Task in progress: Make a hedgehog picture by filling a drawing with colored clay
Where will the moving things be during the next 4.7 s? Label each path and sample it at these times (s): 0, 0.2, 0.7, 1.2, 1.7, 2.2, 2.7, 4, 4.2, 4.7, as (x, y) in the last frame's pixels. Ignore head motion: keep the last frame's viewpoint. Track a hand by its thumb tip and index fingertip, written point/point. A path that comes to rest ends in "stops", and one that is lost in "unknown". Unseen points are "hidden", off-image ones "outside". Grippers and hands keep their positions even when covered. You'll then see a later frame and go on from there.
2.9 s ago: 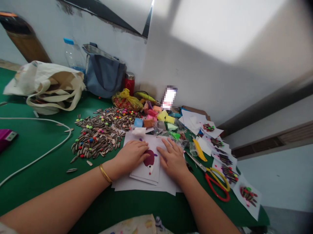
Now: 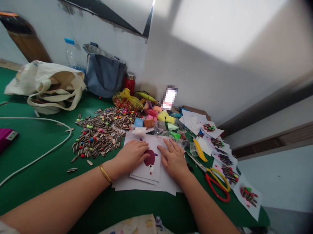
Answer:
right hand: (163, 156)/(158, 148) (162, 157)/(156, 152) (161, 150)/(160, 149) (162, 153)/(160, 154) (160, 159)/(158, 160) (158, 159)/(156, 159) (164, 162)/(158, 159) (163, 161)/(158, 157) (162, 162)/(158, 161) (163, 160)/(158, 158)

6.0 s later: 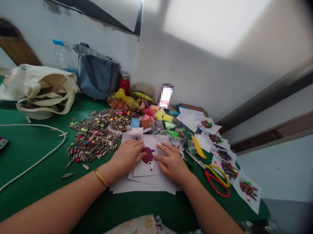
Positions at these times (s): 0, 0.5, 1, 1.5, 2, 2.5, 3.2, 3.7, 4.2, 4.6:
pink clay sculpting tool: hidden hidden hidden hidden hidden hidden hidden (157, 148) (161, 152) (162, 156)
left hand: (145, 153)/(146, 147) (145, 153)/(146, 147) (145, 154)/(146, 147) (145, 154)/(146, 147) (145, 154)/(146, 147) (145, 154)/(147, 147) (146, 174)/(150, 145) (145, 174)/(150, 145) (148, 174)/(148, 150) (155, 193)/(159, 165)
right hand: (160, 162)/(153, 158) (160, 162)/(153, 157) (161, 159)/(155, 156) (162, 158)/(156, 157) (164, 159)/(159, 145) (159, 153)/(156, 147) (178, 153)/(178, 153) (159, 149)/(155, 148) (164, 153)/(161, 154) (163, 155)/(159, 155)

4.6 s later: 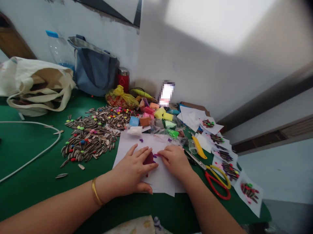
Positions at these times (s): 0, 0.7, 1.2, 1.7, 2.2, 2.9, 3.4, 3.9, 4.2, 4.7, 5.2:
pink clay sculpting tool: (161, 156) (160, 156) (160, 157) (162, 159) (161, 162) (161, 165) (158, 168) (158, 167) (159, 168) (163, 161) (162, 158)
right hand: (162, 155)/(158, 155) (160, 155)/(157, 155) (162, 157)/(159, 157) (163, 158)/(161, 160) (162, 160)/(160, 162) (160, 163)/(160, 165) (160, 167)/(160, 169) (160, 167)/(161, 168) (160, 167)/(162, 169) (165, 160)/(163, 162) (164, 158)/(162, 159)

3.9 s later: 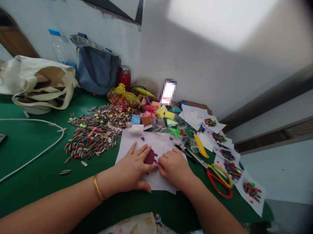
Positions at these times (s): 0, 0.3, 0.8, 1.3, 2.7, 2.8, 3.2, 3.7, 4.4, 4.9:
pink clay sculpting tool: (159, 165) (160, 166) (164, 159) (163, 156) (159, 155) (158, 155) (159, 154) (158, 155) (159, 159) (161, 161)
left hand: (150, 195)/(159, 167) (151, 194)/(159, 167) (151, 194)/(159, 164) (151, 191)/(157, 161) (154, 176)/(152, 151) (154, 175)/(152, 151) (154, 175)/(153, 151) (154, 176)/(153, 151) (153, 181)/(155, 157) (154, 181)/(155, 156)
right hand: (161, 165)/(162, 166) (162, 165)/(163, 167) (166, 158)/(165, 160) (165, 156)/(163, 157) (159, 155)/(156, 153) (158, 155)/(156, 153) (157, 155)/(155, 150) (157, 155)/(154, 151) (160, 161)/(158, 161) (160, 160)/(157, 157)

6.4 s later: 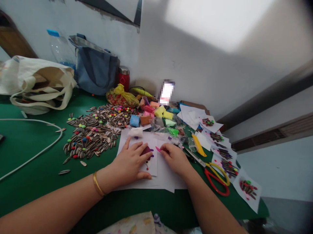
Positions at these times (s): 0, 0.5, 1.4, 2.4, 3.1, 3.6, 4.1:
white paper card with purple clay hedgehog: (144, 157) (144, 158) (141, 157) (140, 151) (141, 153) (141, 157) (141, 157)
pink clay sculpting tool: (160, 151) (160, 153) (162, 150) (169, 145) (166, 152) stops
left hand: (152, 179)/(153, 154) (151, 172)/(151, 148) (146, 169)/(148, 141) (149, 165)/(147, 167) (146, 165)/(145, 169) (145, 166)/(147, 162) unknown
right hand: (162, 151)/(160, 152) (160, 153)/(155, 151) (163, 151)/(160, 152) (168, 139)/(165, 140) (165, 151)/(165, 155) (168, 155)/(163, 152) (167, 155)/(163, 154)

